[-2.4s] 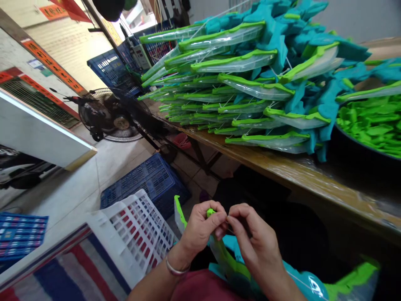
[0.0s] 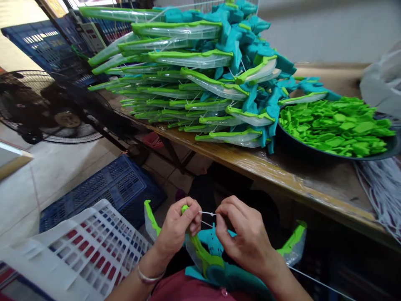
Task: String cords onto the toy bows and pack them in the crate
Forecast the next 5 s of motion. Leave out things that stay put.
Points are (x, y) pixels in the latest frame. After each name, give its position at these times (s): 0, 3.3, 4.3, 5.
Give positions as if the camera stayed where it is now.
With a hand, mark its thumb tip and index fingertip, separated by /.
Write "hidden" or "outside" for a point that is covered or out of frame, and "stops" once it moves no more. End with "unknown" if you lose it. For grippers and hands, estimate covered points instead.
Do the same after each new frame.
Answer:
teal and green toy bow: hidden (215, 246) (223, 245) (210, 220)
small green plastic cap: hidden hidden (238, 245) (218, 227)
left hand: (198, 203)/(195, 216) (212, 246)/(217, 229) (221, 246)/(221, 232) (213, 225)/(211, 210)
right hand: (223, 213)/(220, 217) (334, 122)/(336, 142) (244, 249)/(242, 248) (219, 231)/(219, 228)

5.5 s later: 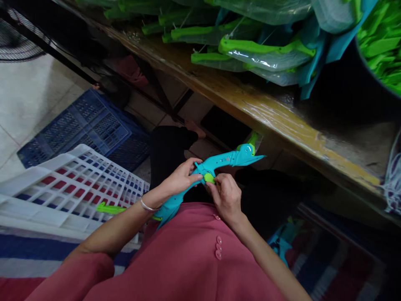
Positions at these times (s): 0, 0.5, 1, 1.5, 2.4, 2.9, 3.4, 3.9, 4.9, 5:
teal and green toy bow: (202, 171) (202, 172) (203, 173) (200, 180) (192, 194) (200, 190) (204, 204) (202, 209) stops
small green plastic cap: (209, 177) (209, 177) (206, 180) (202, 184) hidden hidden hidden hidden hidden hidden
small green plastic cap: hidden hidden hidden hidden hidden (312, 143) (209, 203) (203, 206) (205, 212) (205, 213)
left hand: (205, 177)/(203, 164) (208, 176)/(204, 164) (205, 179)/(202, 170) (207, 180)/(201, 173) (192, 210)/(200, 198) (198, 202)/(197, 198) (199, 212)/(196, 207) (194, 216)/(196, 208) (203, 219)/(198, 211) (204, 221)/(199, 210)
right hand: (210, 181)/(213, 183) (205, 182)/(213, 181) (202, 184)/(206, 180) (200, 187)/(207, 190) outside (311, 138)/(316, 133) (212, 204)/(209, 199) (209, 206)/(204, 208) (206, 210)/(210, 194) (206, 210)/(209, 196)

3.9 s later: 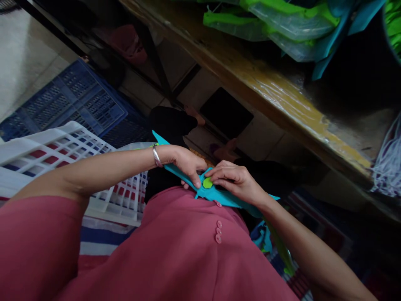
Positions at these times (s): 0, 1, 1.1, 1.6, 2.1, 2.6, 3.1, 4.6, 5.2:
teal and green toy bow: (206, 186) (208, 186) (208, 186) (209, 188) (211, 185) (205, 177) (213, 160) (221, 172) (204, 165)
small green plastic cap: (207, 182) (208, 189) (208, 190) (208, 194) (210, 185) (204, 177) (212, 168) (223, 176) (203, 171)
white cord: hidden hidden hidden hidden hidden hidden hidden (253, 186) (269, 178)
left hand: (198, 193)/(199, 185) (206, 196)/(200, 190) (207, 197)/(201, 189) (208, 199)/(201, 193) (209, 191)/(204, 187) (199, 186)/(201, 180) (205, 168)/(217, 149) (222, 190)/(228, 185) (202, 175)/(209, 171)
right hand: (213, 182)/(208, 184) (210, 186)/(214, 172) (210, 186)/(212, 175) (210, 190)/(209, 181) (212, 178)/(214, 163) (388, 151)/(383, 156) outside (216, 191)/(213, 187) (277, 169)/(272, 171)

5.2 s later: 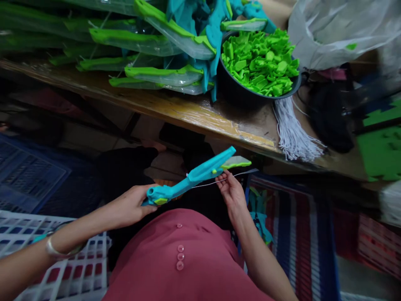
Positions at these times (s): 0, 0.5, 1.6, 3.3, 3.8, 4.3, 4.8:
teal and green toy bow: (159, 196) (162, 197) (164, 201) hidden hidden (207, 197) (146, 184)
white cord: (224, 179) (275, 188) (250, 164) (245, 171) (246, 170) (246, 181) (133, 181)
left hand: (159, 207)/(167, 198) (151, 200)/(164, 181) (150, 203)/(164, 188) unknown
right hand: (226, 169)/(225, 171) (307, 168)/(301, 169) (253, 165)/(249, 166) (250, 174)/(249, 177) (254, 173)/(250, 172) (189, 142)/(182, 148) (153, 173)/(141, 182)

